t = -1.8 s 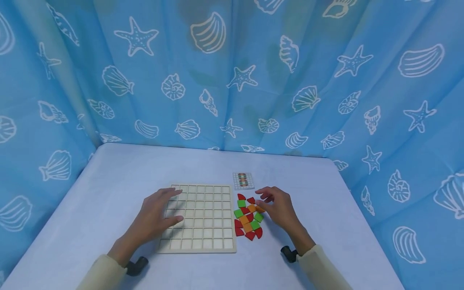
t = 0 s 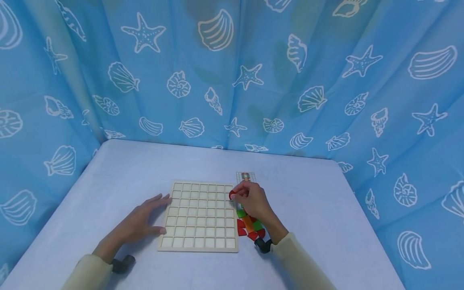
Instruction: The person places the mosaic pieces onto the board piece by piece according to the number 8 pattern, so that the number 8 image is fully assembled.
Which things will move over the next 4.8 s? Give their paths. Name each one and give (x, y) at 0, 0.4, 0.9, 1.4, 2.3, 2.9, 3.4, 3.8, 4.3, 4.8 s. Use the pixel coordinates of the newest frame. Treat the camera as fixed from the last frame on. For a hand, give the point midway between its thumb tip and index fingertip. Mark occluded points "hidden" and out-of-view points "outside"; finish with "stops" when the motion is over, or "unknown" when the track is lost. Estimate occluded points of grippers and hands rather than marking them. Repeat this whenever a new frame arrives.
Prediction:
red quarter-circle tile: (232, 194) (212, 194) (196, 194) stops
orange square tile: (255, 209) (255, 209) (255, 209) (255, 209) hidden hidden (258, 208) (258, 209) (258, 209) (246, 202)
right hand: (236, 192) (218, 190) (202, 190) (201, 191) (241, 198) (248, 202) (258, 204) (261, 205) (260, 206) (248, 199)

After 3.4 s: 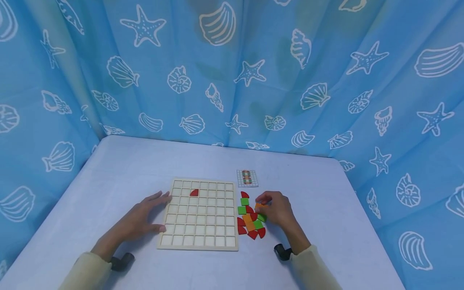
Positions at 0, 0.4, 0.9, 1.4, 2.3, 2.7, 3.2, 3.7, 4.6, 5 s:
orange square tile: (259, 207) (259, 208) (259, 208) (246, 201) (212, 192) (205, 192) stops
right hand: (258, 203) (261, 203) (261, 205) (249, 198) (217, 190) (210, 189) (208, 190) (218, 193) (247, 194) (245, 193)

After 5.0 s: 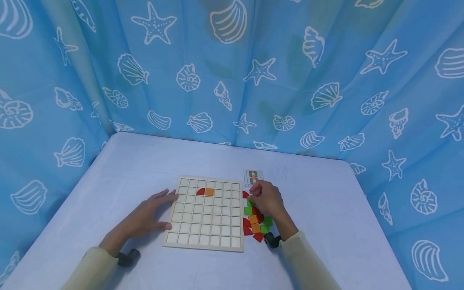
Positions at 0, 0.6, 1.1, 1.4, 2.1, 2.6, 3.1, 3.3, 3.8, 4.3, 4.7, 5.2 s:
red quarter-circle tile: (246, 194) (246, 194) (237, 192) (226, 192) (218, 193) stops
green square tile: (249, 203) hidden hidden hidden hidden hidden hidden (250, 203) (249, 203) (236, 198) (218, 198) (202, 198)
right hand: (252, 194) (249, 192) (240, 189) (231, 189) (223, 190) (232, 191) (248, 196) (251, 198) (252, 199) (240, 194) (224, 194) (209, 195)

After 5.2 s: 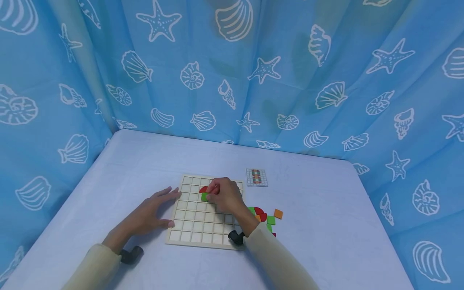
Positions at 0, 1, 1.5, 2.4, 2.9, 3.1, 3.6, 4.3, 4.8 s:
green square tile: (252, 210) (252, 210) (251, 210) (250, 210) (240, 201) (230, 199) (221, 199) stops
right hand: (212, 193) (210, 196) (224, 197) (252, 207) (244, 197) (234, 196) (226, 195) (226, 198) (249, 198)

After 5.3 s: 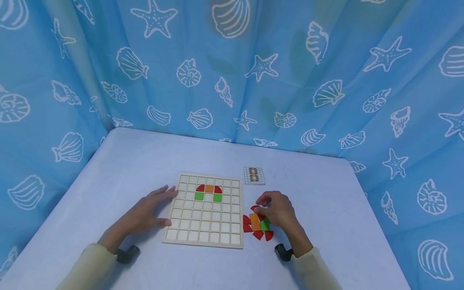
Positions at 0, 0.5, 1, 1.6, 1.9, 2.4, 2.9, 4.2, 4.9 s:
red quarter-circle tile: (255, 208) (244, 204) (225, 197) (206, 201) (200, 203) stops
orange square tile: (254, 217) (254, 217) (254, 217) (254, 217) (254, 217) (254, 217) hidden (254, 217) (232, 207)
right hand: (258, 205) (248, 201) (229, 196) (211, 198) (206, 200) (205, 200) (215, 201) (256, 213) (235, 201)

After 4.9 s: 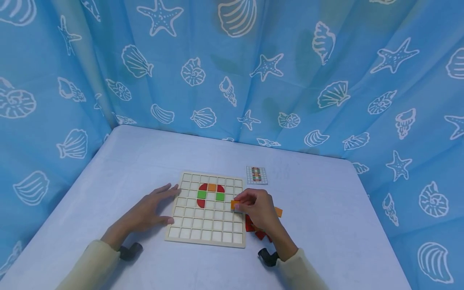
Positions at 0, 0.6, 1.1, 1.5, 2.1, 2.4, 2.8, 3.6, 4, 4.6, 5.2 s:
orange square tile: (235, 206) (214, 204) (208, 204) stops
red quarter-circle tile: (249, 220) (249, 220) (249, 220) (249, 220) (249, 220) (248, 218) (249, 216) (232, 206) (225, 205) (218, 205) (219, 205)
right hand: (238, 200) (217, 200) (214, 201) (223, 202) (249, 208) (250, 215) (251, 213) (234, 203) (228, 200) (223, 201) (240, 203)

